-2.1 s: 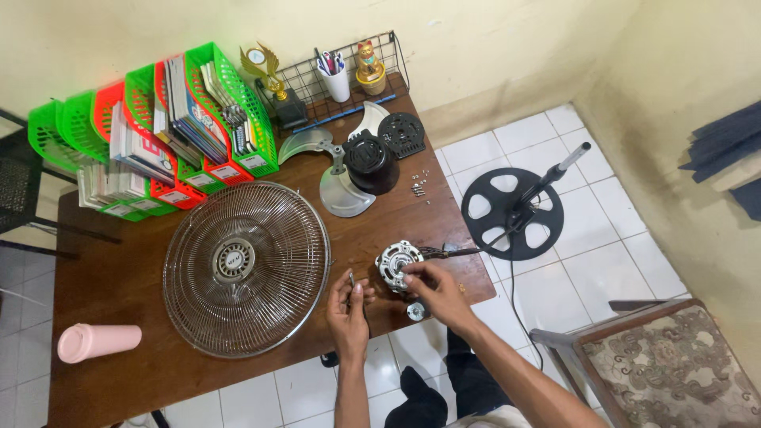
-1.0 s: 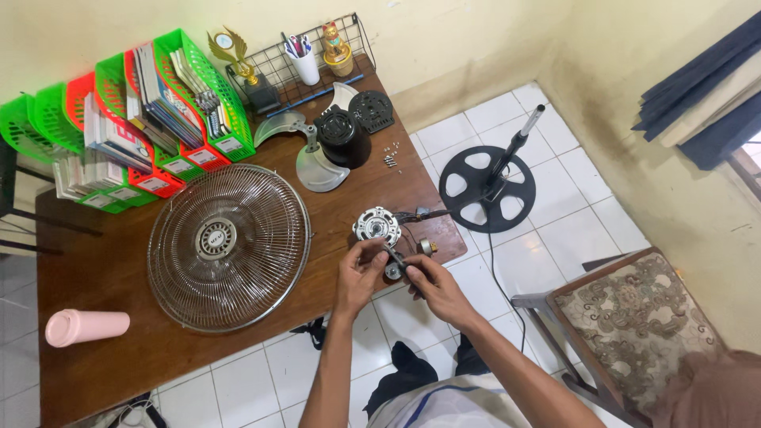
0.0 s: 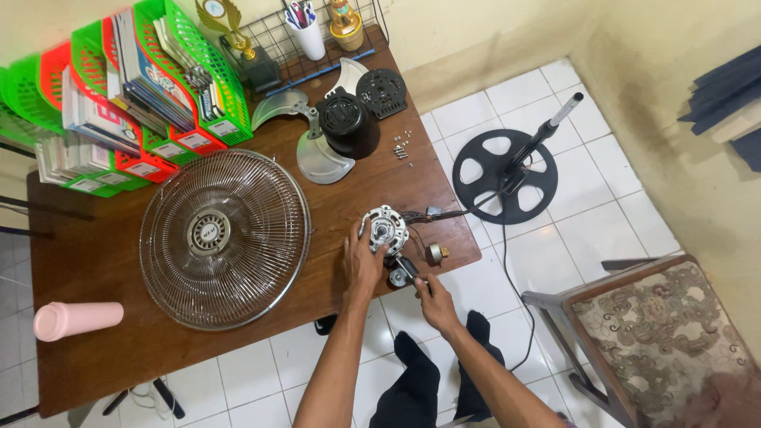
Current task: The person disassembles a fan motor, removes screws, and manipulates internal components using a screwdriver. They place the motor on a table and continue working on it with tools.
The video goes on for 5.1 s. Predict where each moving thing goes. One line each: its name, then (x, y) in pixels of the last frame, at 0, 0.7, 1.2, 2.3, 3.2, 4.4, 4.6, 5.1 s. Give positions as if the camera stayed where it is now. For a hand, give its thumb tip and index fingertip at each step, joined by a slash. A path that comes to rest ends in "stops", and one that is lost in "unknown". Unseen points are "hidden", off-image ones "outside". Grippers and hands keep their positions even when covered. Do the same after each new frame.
right hand: (417, 280)/(416, 281) (412, 276)/(412, 282) (411, 275)/(409, 281) (411, 274)/(405, 286) (412, 273)/(404, 285) (405, 276)/(411, 281) stops

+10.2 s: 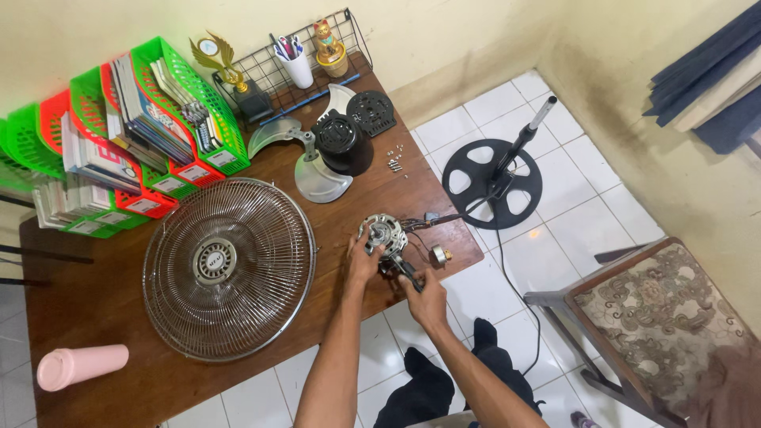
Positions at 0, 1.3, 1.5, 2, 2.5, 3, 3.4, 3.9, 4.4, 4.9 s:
right hand: (403, 278)/(417, 280) (411, 277)/(417, 281) (407, 278)/(418, 280) (409, 279)/(417, 280) (415, 268)/(417, 281) (407, 279)/(418, 276) (414, 269)/(418, 278) (409, 273)/(418, 278) (421, 269)/(420, 278) (417, 272)/(418, 271)

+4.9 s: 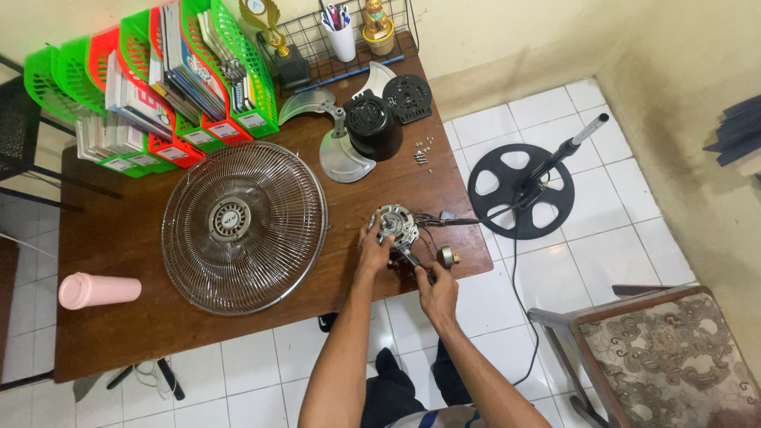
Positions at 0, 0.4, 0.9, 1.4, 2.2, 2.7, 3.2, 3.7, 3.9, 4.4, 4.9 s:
right hand: (420, 268)/(422, 268) (417, 262)/(426, 269) (417, 265)/(423, 270) (417, 259)/(423, 269) (408, 266)/(421, 256) (413, 268)/(418, 257) (418, 260)/(421, 264) (412, 276)/(412, 249) (409, 277)/(407, 247) (412, 277)/(407, 247) (413, 283)/(408, 251)

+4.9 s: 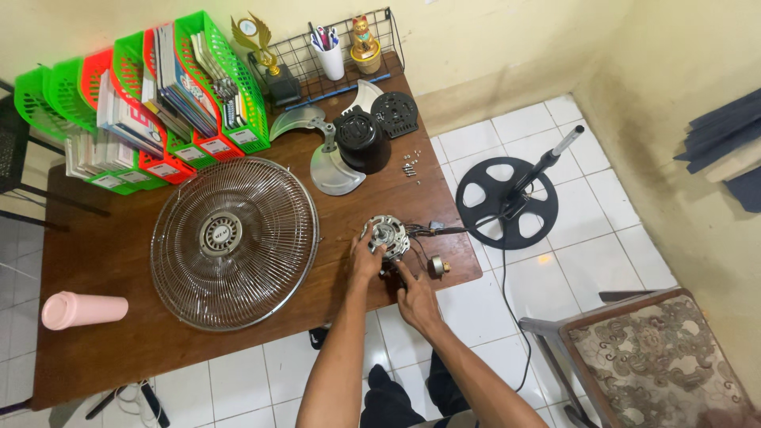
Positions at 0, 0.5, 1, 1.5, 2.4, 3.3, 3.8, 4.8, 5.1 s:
black-handled screwdriver: (401, 275) (431, 270) (414, 309) (393, 347) (365, 361) (406, 325) (426, 334) (430, 294) (432, 293)
small metal screw: hidden hidden (395, 273) (373, 302) (326, 349) (370, 334) (376, 328) (391, 300) (394, 301)
left hand: (384, 247)/(370, 221) (382, 252)/(362, 233) (387, 284)/(400, 272) (369, 315)/(377, 302) (325, 351)/(321, 339) (371, 341)/(366, 329) (378, 336)/(370, 324) (392, 311)/(353, 271) (392, 311)/(364, 278)
right hand: (404, 289)/(398, 258) (424, 283)/(423, 247) (405, 329)/(403, 278) (382, 360)/(381, 307) (327, 369)/(334, 354) (380, 332)/(371, 331) (389, 339)/(386, 331) (401, 300)/(392, 299) (410, 296)/(399, 304)

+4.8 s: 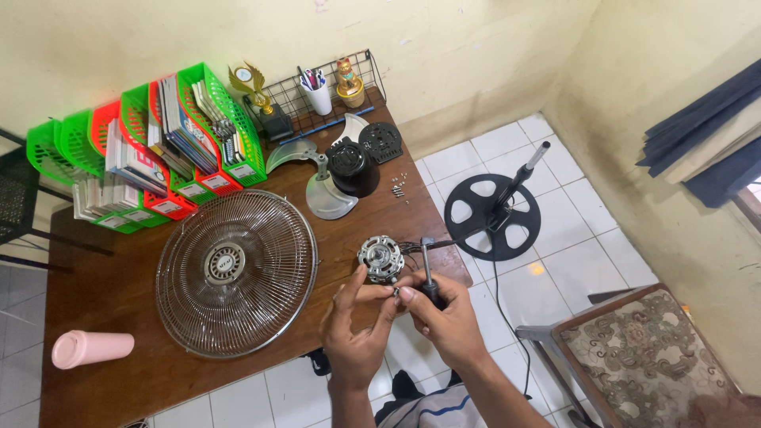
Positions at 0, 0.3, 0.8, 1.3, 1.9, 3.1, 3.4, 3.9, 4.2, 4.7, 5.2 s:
black-handled screwdriver: (429, 284) (431, 283) (430, 288) (441, 294) (444, 303) (475, 293) (483, 289) (496, 278) (486, 270) (463, 233) (456, 213)
small metal screw: (396, 291) (399, 292) (402, 293) (402, 296) (393, 296) (439, 300) (453, 297) (467, 285) (460, 278) hidden hidden
left hand: (398, 301)/(362, 266) (398, 300)/(372, 271) (403, 304)/(394, 290) (403, 304)/(394, 296) (386, 295)/(396, 294) (441, 310)/(431, 303) (458, 306)/(447, 293) (472, 287)/(464, 279) (459, 282)/(454, 273) (436, 241)/(432, 235) (431, 222)/(421, 213)
right hand: (405, 291)/(396, 292) (412, 287)/(403, 296) (412, 289)/(405, 301) (414, 297)/(403, 301) (410, 308)/(403, 299) (450, 298)/(441, 305) (463, 292)/(457, 305) (475, 284)/(469, 289) (462, 281)/(460, 281) (443, 244)/(443, 249) (442, 224)/(440, 227)

